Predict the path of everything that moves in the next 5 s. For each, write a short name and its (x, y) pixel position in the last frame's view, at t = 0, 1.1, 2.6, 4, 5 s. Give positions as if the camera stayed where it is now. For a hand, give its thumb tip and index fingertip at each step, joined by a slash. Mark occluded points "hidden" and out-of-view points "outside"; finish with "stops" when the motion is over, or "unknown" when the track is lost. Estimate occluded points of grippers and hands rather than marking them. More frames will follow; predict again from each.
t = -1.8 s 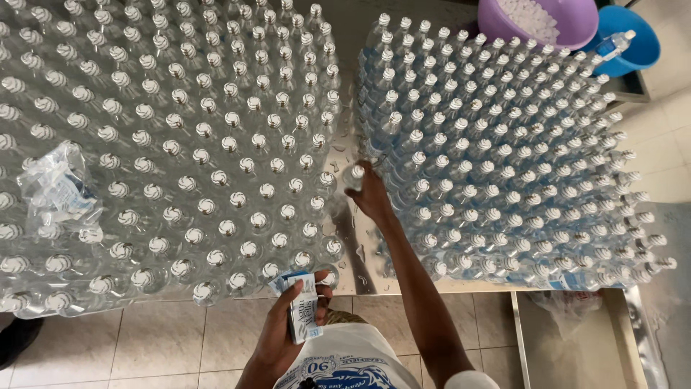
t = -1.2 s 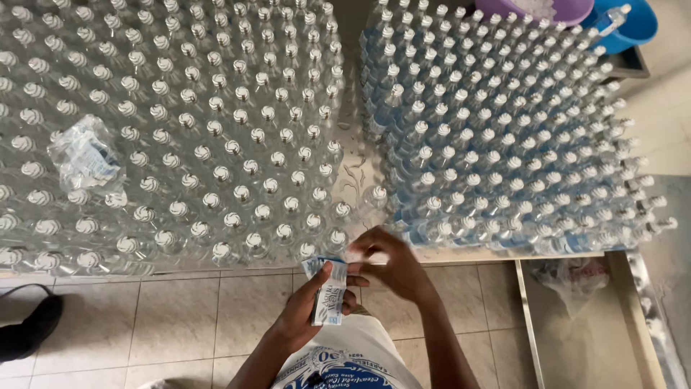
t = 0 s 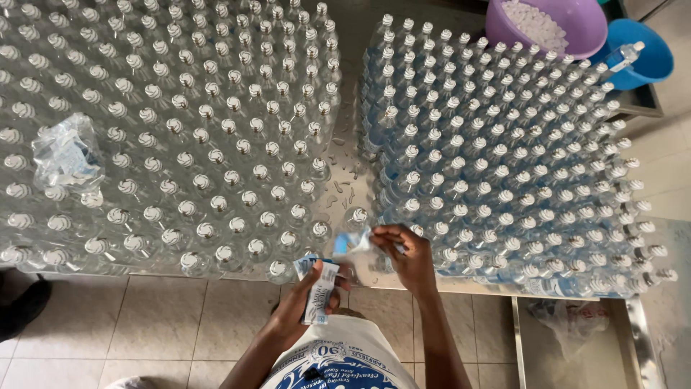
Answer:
stack of blue and white labels: (318, 290) (318, 278) (259, 313) (263, 299) (300, 281)
clear bottle with white cap: (356, 221) (356, 221) (356, 222) (384, 144) (383, 139)
blue and white label sleeve: (354, 242) (360, 219) (351, 227) hidden hidden
left hand: (318, 263)/(349, 269) (314, 253)/(341, 253) (253, 287)/(286, 283) (257, 273)/(287, 271) (302, 258)/(331, 258)
right hand: (376, 243)/(377, 232) (375, 218)/(379, 205) (343, 237)/(363, 210) (388, 159)/(379, 129) (351, 233)/(359, 222)

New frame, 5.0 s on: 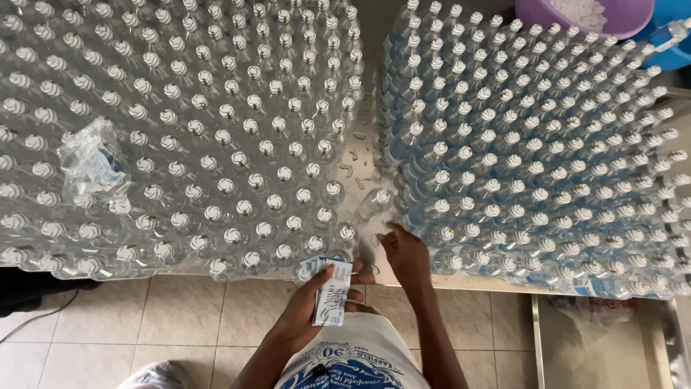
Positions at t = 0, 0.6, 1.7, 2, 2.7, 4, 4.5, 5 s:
stack of blue and white labels: (331, 291) (344, 301) (330, 292) (328, 292) (319, 296) (317, 296) (303, 296) (327, 293)
clear bottle with white cap: (375, 204) (375, 204) (375, 204) (375, 204) (375, 204) (404, 167) (409, 163) (409, 163)
clear bottle with white cap: (345, 234) (345, 234) (345, 234) (345, 234) (345, 234) (345, 234) (345, 234) (372, 217)
blue and white label sleeve: hidden (349, 294) (378, 198) (380, 197) (370, 210) hidden hidden hidden
left hand: (333, 268)/(362, 266) (344, 274)/(369, 281) (325, 266)/(355, 266) (323, 266)/(353, 266) (313, 271)/(343, 273) (311, 270)/(340, 269) (293, 272)/(325, 269) (324, 271)/(351, 266)
right hand: (378, 236)/(385, 224) (359, 274)/(362, 258) (394, 201)/(398, 191) (384, 219)/(399, 200) (361, 220)/(382, 191) (386, 181)/(411, 153) (387, 218)/(362, 196) (364, 232)/(376, 206)

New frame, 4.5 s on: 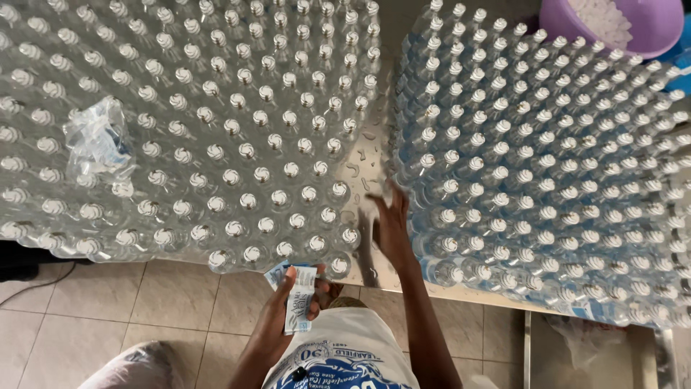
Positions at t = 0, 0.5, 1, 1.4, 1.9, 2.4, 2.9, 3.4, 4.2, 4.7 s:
stack of blue and white labels: (299, 296) (323, 296) (331, 301) (333, 301) (329, 297) (324, 286) (322, 284) (320, 286) (314, 293) (306, 296)
clear bottle with white cap: (349, 238) (375, 220) stops
blue and white label sleeve: hidden hidden (336, 301) (340, 297) (351, 277) (377, 206) (381, 207) (381, 214) (377, 215) (370, 222)
left hand: (291, 271)/(323, 270) (322, 273)/(350, 270) (338, 278)/(357, 286) (341, 282)/(363, 282) (333, 268)/(357, 274) (323, 261)/(349, 264) (320, 258)/(347, 260) (317, 261)/(345, 262) (310, 268)/(338, 269) (302, 272)/(332, 271)
right hand: (389, 223)/(366, 198) (365, 234)/(380, 209) (344, 284)/(345, 271) (354, 276)/(355, 261) (371, 266)/(364, 252) (395, 206)/(397, 195) (397, 202)/(401, 193) (393, 230)/(399, 215) (372, 227)/(398, 196) (370, 231)/(378, 212)

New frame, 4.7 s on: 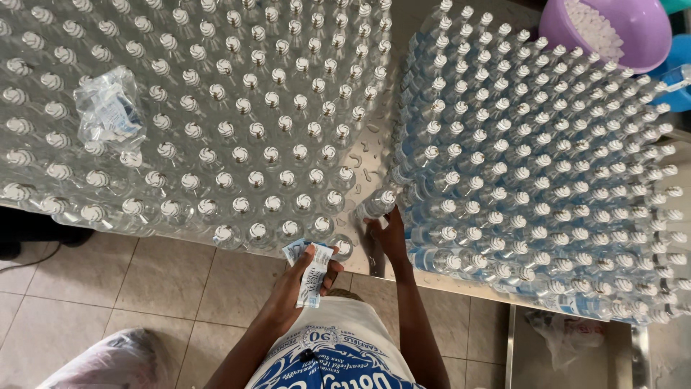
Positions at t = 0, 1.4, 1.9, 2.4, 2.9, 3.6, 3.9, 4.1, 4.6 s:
stack of blue and white labels: (312, 273) (311, 274) (310, 271) (328, 267) (335, 275) (325, 268) stops
clear bottle with white cap: (379, 204) (417, 187) stops
clear bottle with white cap: (344, 180) (344, 180) (346, 179) (373, 197) stops
blue and white label sleeve: hidden hidden hidden hidden (341, 271) (377, 198) (376, 194) (377, 194) (371, 198)
left hand: (310, 249)/(338, 251) (310, 248)/(337, 251) (306, 245)/(334, 246) (329, 242)/(355, 249) (342, 253)/(366, 258) (326, 246)/(351, 246) stops
right hand: (372, 219)/(380, 202) (384, 202)/(405, 175) (343, 199)/(348, 165) (371, 226)/(380, 217) (360, 252)/(359, 239) (393, 188)/(391, 177) (391, 187)/(390, 175) (392, 201)/(395, 186) (368, 209)/(398, 177)

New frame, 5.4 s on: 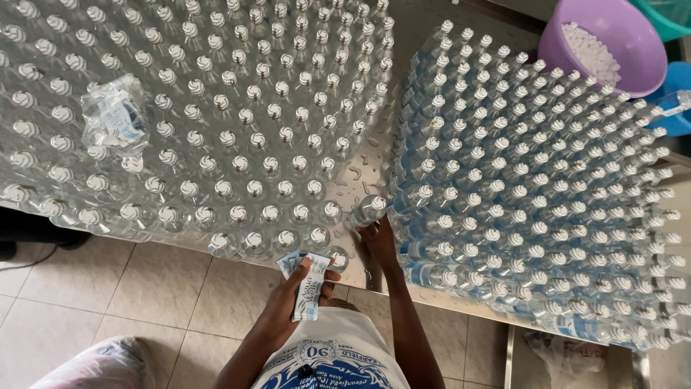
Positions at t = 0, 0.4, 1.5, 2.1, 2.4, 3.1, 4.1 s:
stack of blue and white labels: (309, 285) (307, 291) (303, 305) (308, 319) (310, 317) (308, 303) (299, 304)
clear bottle with white cap: (369, 210) (373, 208) (411, 227) stops
clear bottle with white cap: (337, 259) (337, 259) (354, 247) (362, 241) stops
blue and white label sleeve: hidden hidden hidden (314, 316) (318, 312) (365, 237) (360, 240)
left hand: (307, 261)/(331, 266) (305, 267)/(332, 272) (302, 282)/(328, 283) (316, 298)/(338, 301) (311, 291)/(342, 295) (309, 279)/(336, 281) (299, 280)/(328, 284)
right hand: (356, 227)/(370, 206) (358, 220)/(395, 193) (340, 260)/(362, 236) (329, 297)/(331, 286) (340, 293)/(338, 276) (381, 229)/(377, 221) (351, 251)/(377, 219)

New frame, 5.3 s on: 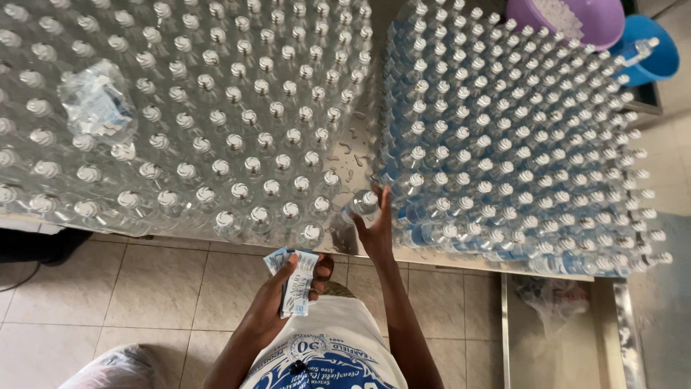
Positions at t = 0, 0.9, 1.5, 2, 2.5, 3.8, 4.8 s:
stack of blue and white labels: (297, 282) (287, 281) (309, 289) (325, 291) (330, 278) (337, 283) (329, 247)
clear bottle with white cap: (364, 204) (408, 212) stops
clear bottle with white cap: (310, 236) (311, 237) (354, 224) stops
blue and white label sleeve: hidden hidden hidden (331, 289) (349, 258) (353, 219) (353, 221)
left hand: (295, 257)/(322, 258) (282, 257)/(312, 255) (311, 268)/(337, 270) (333, 274)/(348, 275) (327, 255)/(355, 260) (328, 264)/(343, 256) (316, 232)/(336, 219)
right hand: (351, 212)/(390, 185) (302, 259)/(324, 227) (340, 241)/(375, 218) (340, 277)/(342, 260) (367, 243)/(360, 233) (360, 203)/(356, 196) (364, 206)/(361, 199)

